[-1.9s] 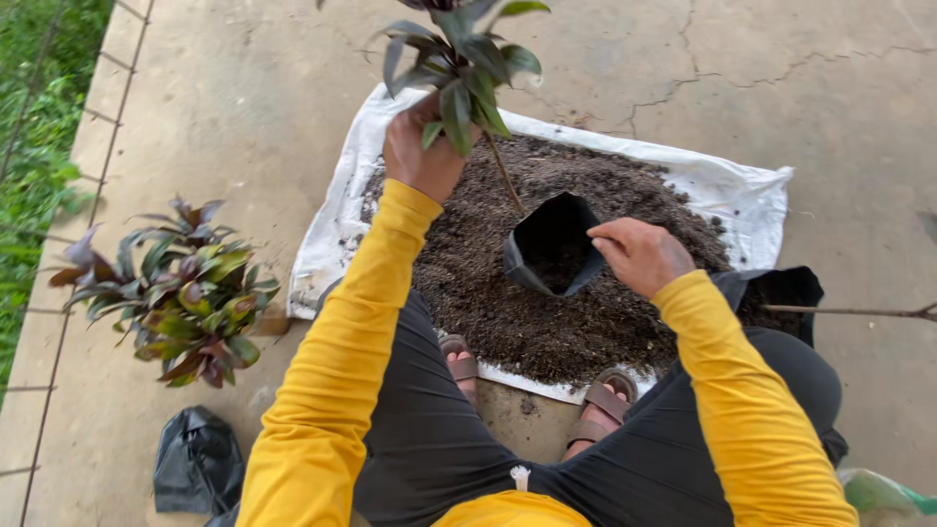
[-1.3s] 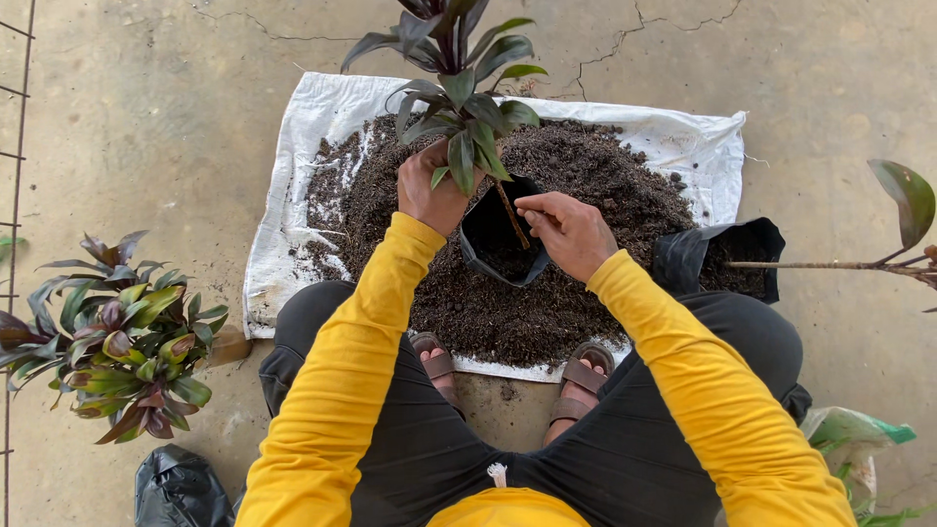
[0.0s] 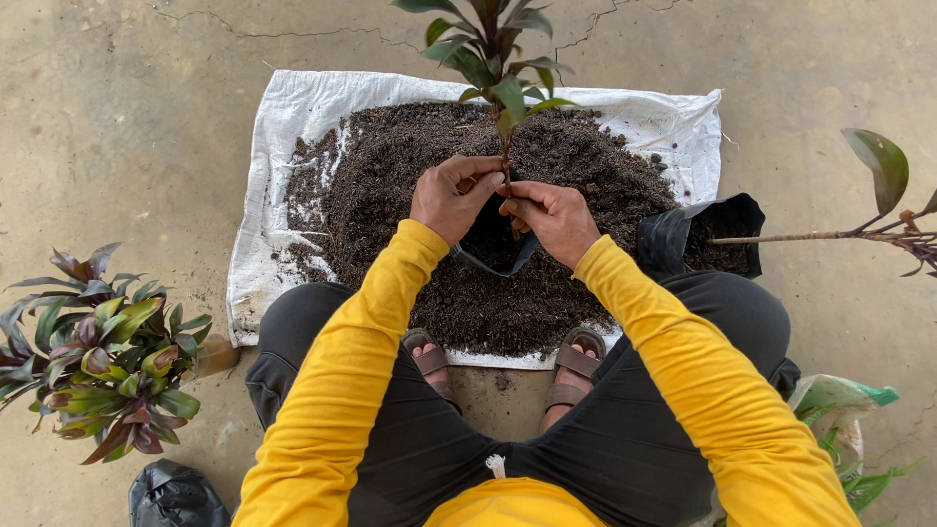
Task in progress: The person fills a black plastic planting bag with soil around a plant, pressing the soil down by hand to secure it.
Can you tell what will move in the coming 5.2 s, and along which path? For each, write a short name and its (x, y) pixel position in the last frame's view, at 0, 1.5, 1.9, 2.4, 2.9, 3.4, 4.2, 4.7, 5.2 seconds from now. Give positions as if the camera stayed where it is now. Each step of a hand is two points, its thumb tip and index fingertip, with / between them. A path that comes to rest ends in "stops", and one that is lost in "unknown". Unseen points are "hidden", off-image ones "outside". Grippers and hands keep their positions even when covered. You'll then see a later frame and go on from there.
purple-green leafy plant cutting: (498, 70) (523, 105) (510, 127) (507, 131) (523, 129) (486, 148) (503, 159) (497, 151) (505, 148)
black plastic planting bag: (496, 237) (492, 235) (491, 242) (490, 243) (491, 241) (489, 250) stops
left hand: (494, 172)/(499, 158) (475, 195)/(473, 186) (468, 205)/(459, 200) (468, 211)/(467, 201) (473, 216)/(471, 196) (490, 199)/(483, 197) (487, 189)/(481, 191) (476, 190)/(473, 198) (483, 208)/(470, 212)
right hand: (507, 204)/(499, 192) (503, 204)/(509, 201) (511, 213)/(507, 216) (500, 221)/(519, 227) (490, 215)/(504, 210) (492, 212)/(508, 221) (504, 236)/(525, 243) (505, 246)/(503, 234) (498, 250)/(501, 231)

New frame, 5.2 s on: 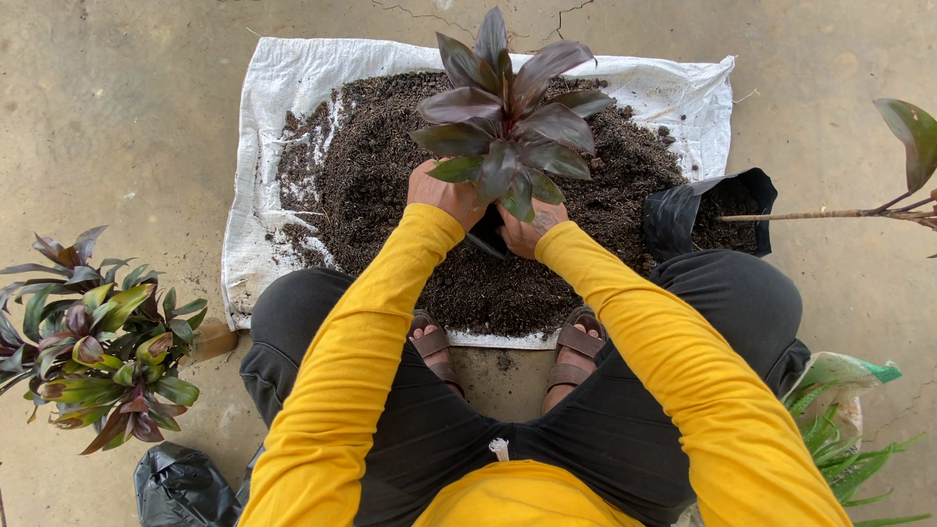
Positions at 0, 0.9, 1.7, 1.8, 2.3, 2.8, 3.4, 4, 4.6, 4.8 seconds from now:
purple-green leafy plant cutting: (508, 120) (497, 121) (503, 126) (494, 127) (495, 124) (487, 117) (485, 116) (491, 116) (498, 121) (500, 122)
black plastic planting bag: (488, 233) (488, 233) (488, 233) (488, 233) (505, 228) (504, 222) (505, 217) (495, 221) stops
left hand: (485, 185)/(471, 189) (484, 179)/(467, 191) (490, 193)/(472, 186) (486, 182)/(474, 181) (499, 184)/(471, 187) (489, 183)/(479, 160) (490, 174)/(479, 165) (498, 178)/(482, 174) (496, 172)/(481, 176) (493, 172)/(478, 182)
right hand: (500, 228)/(502, 208) (500, 231)/(510, 215) (501, 216)/(511, 184) (505, 207)/(522, 186) (549, 189)/(574, 205) (552, 180)/(564, 189) (549, 169)/(562, 180) (519, 229)/(523, 236) (511, 219)/(526, 228) (519, 218)/(530, 220)

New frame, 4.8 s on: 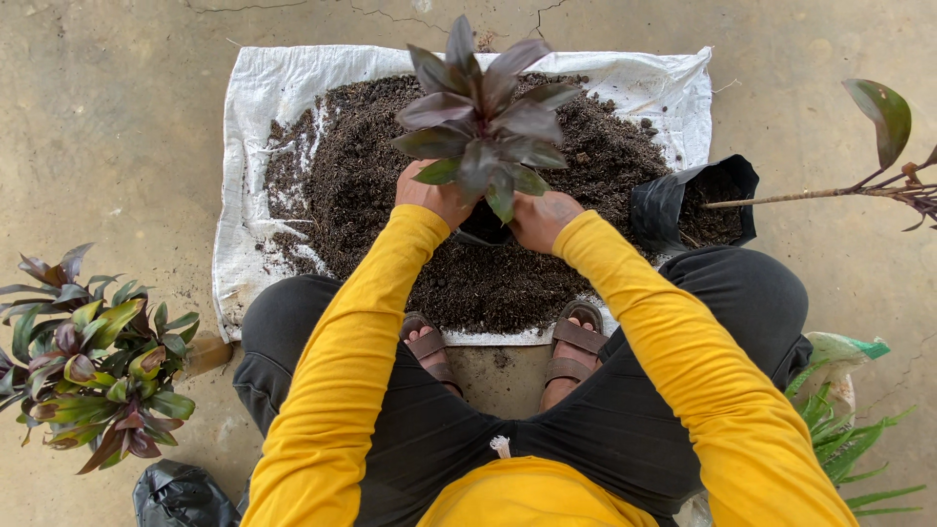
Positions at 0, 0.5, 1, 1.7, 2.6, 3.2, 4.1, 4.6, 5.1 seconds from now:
purple-green leafy plant cutting: (482, 123) (469, 114) (455, 138) (461, 143) (470, 114) (481, 111) (483, 116) stops
left hand: (478, 173)/(464, 183) (479, 171)/(464, 167) (477, 166)/(462, 159) (480, 172)/(464, 170) (473, 178)/(452, 192) (473, 172)/(454, 194) (469, 176)/(456, 192) stops
right hand: (506, 217)/(518, 219) (589, 170)/(585, 165) (591, 172)/(612, 148) (533, 177)/(543, 157) (541, 209)/(550, 198) (547, 156)/(556, 139) (512, 176)/(508, 172) (509, 178)/(506, 163) (517, 170)/(507, 167)

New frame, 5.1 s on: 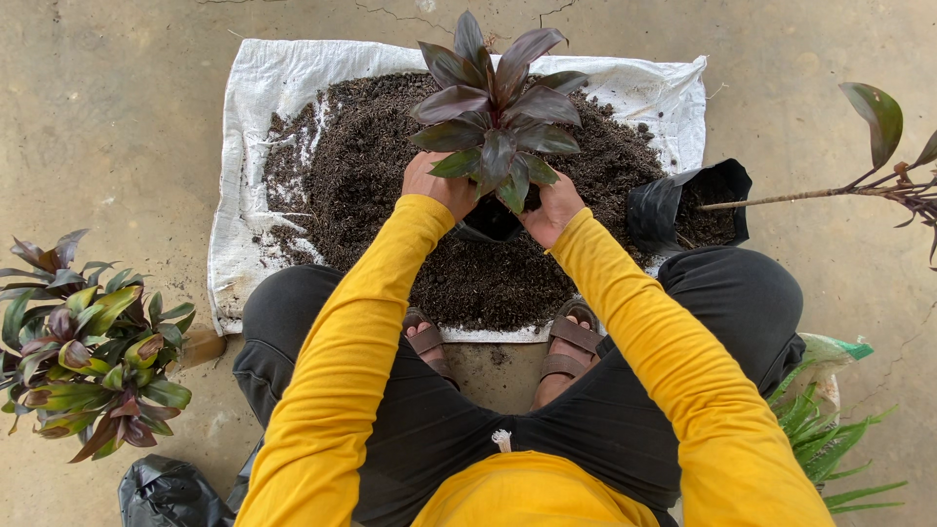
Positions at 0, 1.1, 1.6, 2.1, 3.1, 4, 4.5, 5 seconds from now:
right hand: (524, 164)/(514, 161) (515, 165)/(509, 158) (563, 191)/(558, 189) (522, 171)/(519, 173) (521, 164)/(525, 173) (516, 202)/(520, 199) (493, 213)/(491, 214) (503, 200)/(507, 202)

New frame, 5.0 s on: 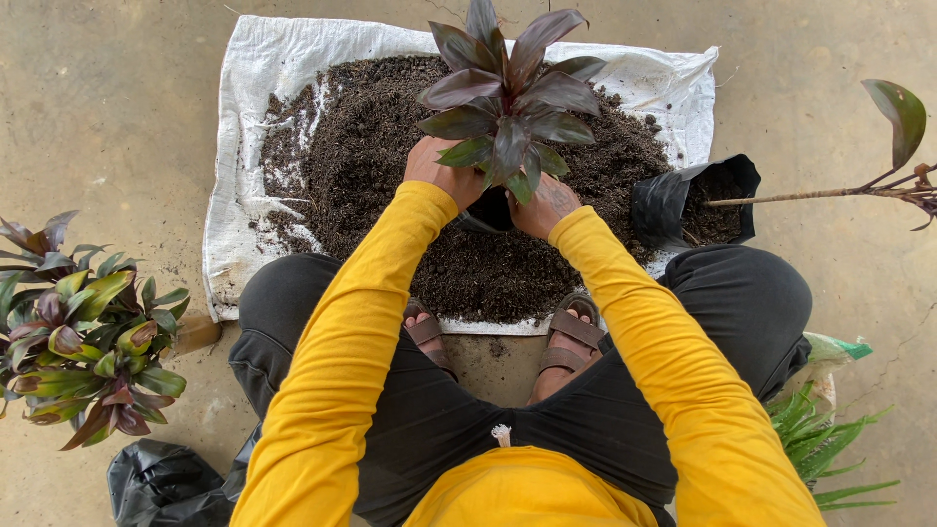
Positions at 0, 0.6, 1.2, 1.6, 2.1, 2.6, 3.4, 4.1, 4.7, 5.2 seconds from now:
purple-green leafy plant cutting: (508, 105) (501, 105) (503, 108) (506, 100) (485, 99) (492, 103) (497, 82) (497, 89) (491, 79) (500, 70)
left hand: (471, 157)/(475, 161) (470, 152)/(470, 163) (470, 156)/(466, 171) (476, 153)/(474, 167) (483, 135)/(468, 158) (511, 99)/(493, 83) (517, 95)/(499, 99) (481, 142)/(471, 156) stops
right hand: (506, 190)/(511, 192) (527, 162)/(528, 170) (547, 224)/(557, 204) (531, 227)/(554, 221) (590, 203)/(622, 204) (589, 154)/(610, 141) (551, 171)/(558, 161) (535, 202)/(539, 195) (556, 143)/(556, 128) (502, 174)/(504, 165)

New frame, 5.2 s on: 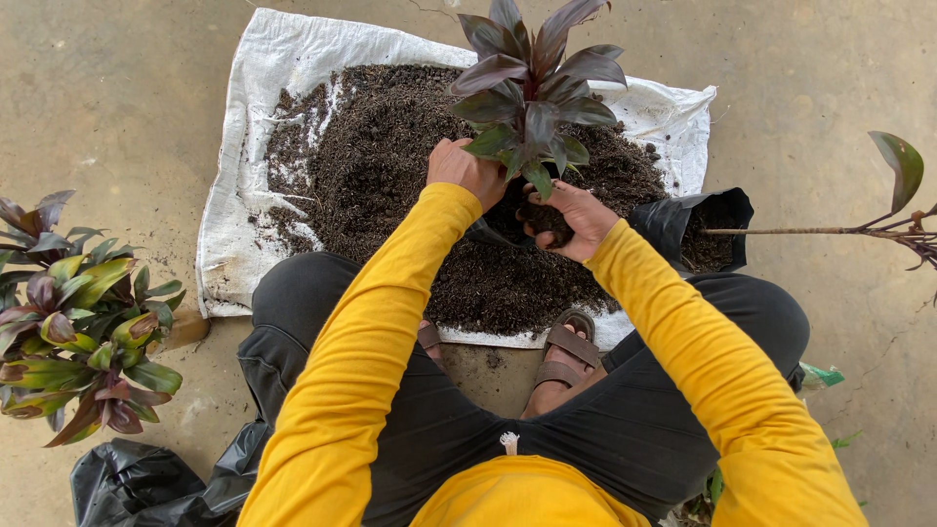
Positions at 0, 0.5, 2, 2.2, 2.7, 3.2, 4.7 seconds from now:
right hand: (527, 198)/(529, 188) (520, 182)/(516, 185) (524, 183)/(507, 185) (525, 191)/(509, 194) (524, 194)/(512, 196) (522, 209)/(512, 186) (511, 231)/(497, 224)

